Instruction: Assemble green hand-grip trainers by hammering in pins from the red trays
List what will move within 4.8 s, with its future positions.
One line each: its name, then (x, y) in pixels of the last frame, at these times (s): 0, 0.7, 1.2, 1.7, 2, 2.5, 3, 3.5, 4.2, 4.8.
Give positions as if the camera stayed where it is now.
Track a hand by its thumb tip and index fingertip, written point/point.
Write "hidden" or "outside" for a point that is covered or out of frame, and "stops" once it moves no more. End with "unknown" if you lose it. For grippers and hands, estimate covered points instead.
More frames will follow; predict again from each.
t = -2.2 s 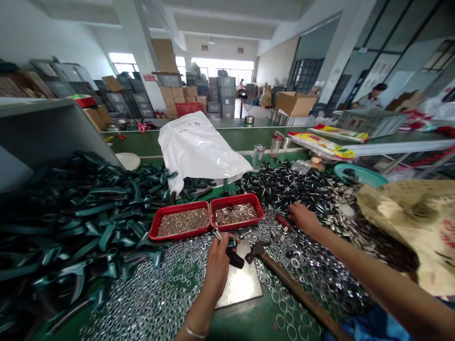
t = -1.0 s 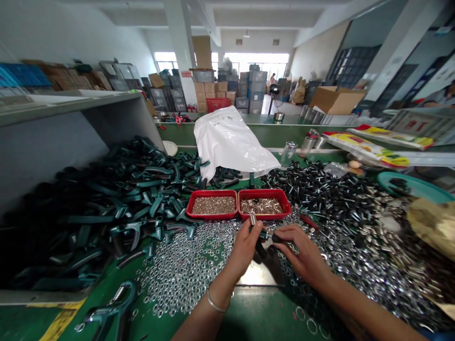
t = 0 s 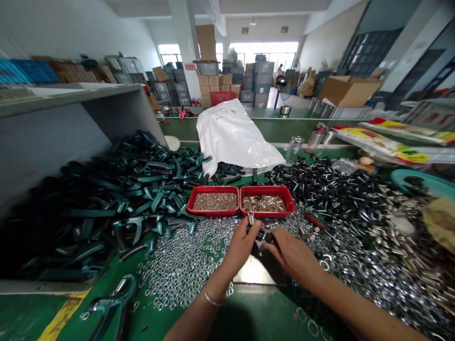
wooden-handled claw hammer: (318, 282) (318, 282) (318, 282) (318, 282) (318, 282) (318, 282) (318, 282) (315, 280) (316, 271) (314, 275)
short green grip handle: (257, 237) (257, 235) (258, 238) (260, 239) (261, 239) (261, 245) (265, 255) (254, 250) stops
black-knobbed adjusting screw: (268, 237) (267, 234) (267, 239) (269, 242) (269, 240) (267, 248) (265, 255) (264, 262) stops
left hand: (259, 222)/(263, 224) (261, 226)/(260, 230) (262, 226)/(260, 233) (264, 228)/(260, 235) (264, 228)/(260, 235) (264, 232)/(264, 231) (272, 248)/(267, 249) (264, 205)/(260, 201) (258, 204)/(259, 205) (331, 270)/(334, 267)
right hand: (267, 242)/(271, 243) (269, 233)/(273, 262) (266, 243)/(267, 250) (268, 247)/(269, 243) (270, 239)/(267, 254) (272, 244)/(272, 255) (277, 260)/(273, 260) (315, 280)/(310, 275) (307, 262)/(308, 265) (308, 262)/(303, 259)

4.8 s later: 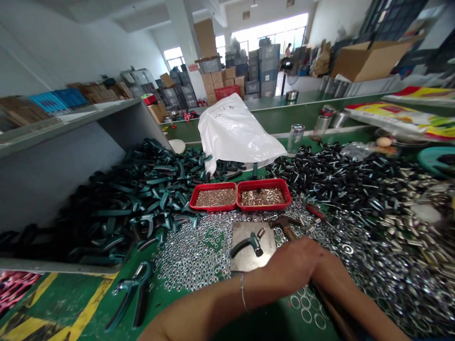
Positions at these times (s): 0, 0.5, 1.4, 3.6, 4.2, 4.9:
wooden-handled claw hammer: (309, 265) (320, 263) (294, 250) (316, 255) stops
short green grip handle: (250, 242) (251, 240) (252, 245) hidden (247, 253) (248, 267)
long hooked green grip handle: hidden hidden hidden (284, 249) (285, 260) (267, 264)
left hand: (318, 259)/(322, 257) (252, 229)/(250, 230) (260, 255)/(244, 219) unknown
right hand: (302, 252)/(298, 250) (295, 236)/(296, 248) (279, 245)/(283, 253) (296, 224)/(289, 227) (288, 232)/(287, 240) (263, 237)/(268, 242)

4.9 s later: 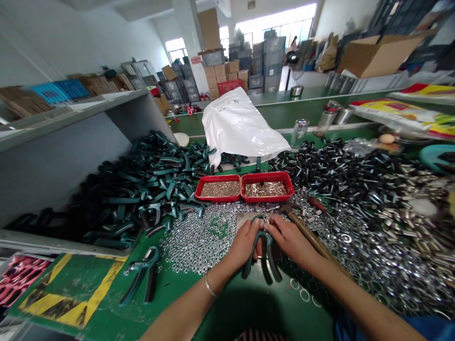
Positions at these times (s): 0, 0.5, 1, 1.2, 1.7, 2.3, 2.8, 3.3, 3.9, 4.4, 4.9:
short green grip handle: (252, 251) (264, 243) (273, 267) (261, 243) (260, 243) (260, 243) (260, 244) (260, 244) (265, 240) (256, 241) (256, 241)
black-knobbed adjusting screw: hidden hidden hidden (274, 242) (273, 240) (273, 240) (274, 240) (274, 240) (274, 241) (244, 233) (244, 233)
long hooked green grip handle: (270, 249) (257, 230) (266, 243) (251, 234) (248, 233) (248, 233) (253, 226) (259, 222) (254, 223) (270, 238) (270, 238)
left hand: (259, 219)/(263, 229) (263, 225)/(260, 223) (280, 264)/(271, 227) (264, 225)/(256, 217) unknown
right hand: (268, 224)/(271, 228) (271, 225)/(274, 232) (270, 237)/(264, 238) (273, 197)/(273, 199) (266, 186)/(266, 187) (269, 216)/(270, 221) (264, 219)/(263, 220) (295, 223)/(299, 221) (294, 226)/(299, 233) (278, 202)/(278, 205) (225, 191)/(227, 191)

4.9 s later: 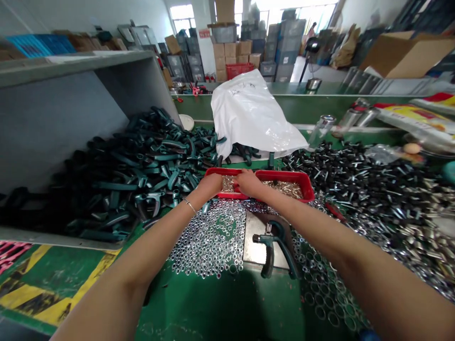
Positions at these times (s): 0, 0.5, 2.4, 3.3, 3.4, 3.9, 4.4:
wooden-handled claw hammer: hidden hidden (345, 263) (332, 264) (320, 264) (328, 265) (329, 258)
left hand: (221, 183)/(221, 184) (272, 237)/(272, 239) (224, 182)/(224, 183) (267, 217)/(267, 215) (270, 217)/(272, 217) (273, 216)/(274, 221) (275, 224)/(274, 222)
right hand: (236, 188)/(237, 188) (245, 183)/(243, 185) (332, 256)/(341, 257) (315, 259)/(314, 267) (313, 257)/(315, 272) (325, 252)/(316, 264) (326, 250)/(321, 259)

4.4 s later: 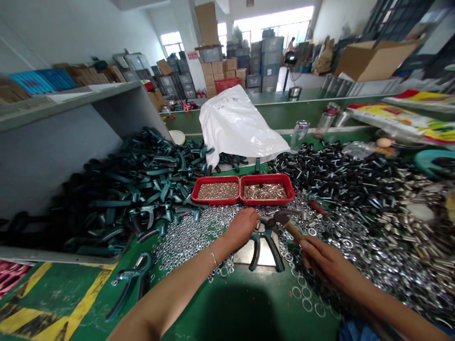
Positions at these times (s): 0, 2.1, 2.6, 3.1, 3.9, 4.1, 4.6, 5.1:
wooden-handled claw hammer: (311, 251) (315, 268) (312, 266) stops
short green grip handle: hidden (165, 228) (188, 225) (211, 222) (256, 224) (257, 226) (253, 229) (258, 227)
left hand: (259, 224)/(259, 223) (167, 230)/(168, 220) unknown
right hand: (301, 242)/(300, 252) (308, 247)/(307, 247) (391, 238)/(387, 237) (377, 212)/(381, 213) (281, 217)/(281, 214) (277, 220)/(275, 220) (280, 220)/(279, 220) (272, 220)/(277, 219)

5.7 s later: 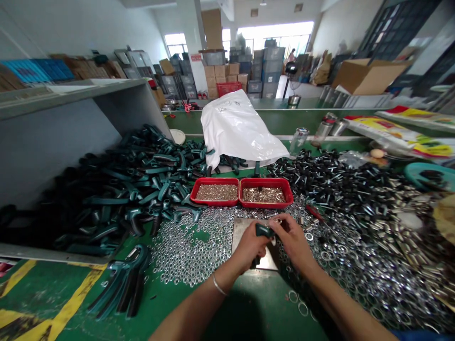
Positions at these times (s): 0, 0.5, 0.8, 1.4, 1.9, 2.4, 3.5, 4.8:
short green grip handle: (262, 234) (241, 225) (254, 218) (262, 232) (266, 240) (255, 231) (250, 224) (251, 226)
silver metal sleeve: (273, 240) (237, 203) (255, 204) (254, 218) (258, 218) (245, 212) (247, 209) (249, 212)
left hand: (276, 238)/(268, 227) (244, 208)/(246, 215) (264, 210)/(262, 212) (262, 217)/(261, 219) (266, 219)/(268, 224) (252, 213)/(254, 218) (253, 212)/(255, 216) (252, 215)/(256, 215)
right hand: (270, 222)/(271, 221) (285, 265)/(288, 270) (291, 269)/(291, 276) (270, 229)/(267, 229) (295, 233)/(288, 223) (337, 203)/(338, 201) (264, 225)/(264, 227) (256, 234)/(260, 234)

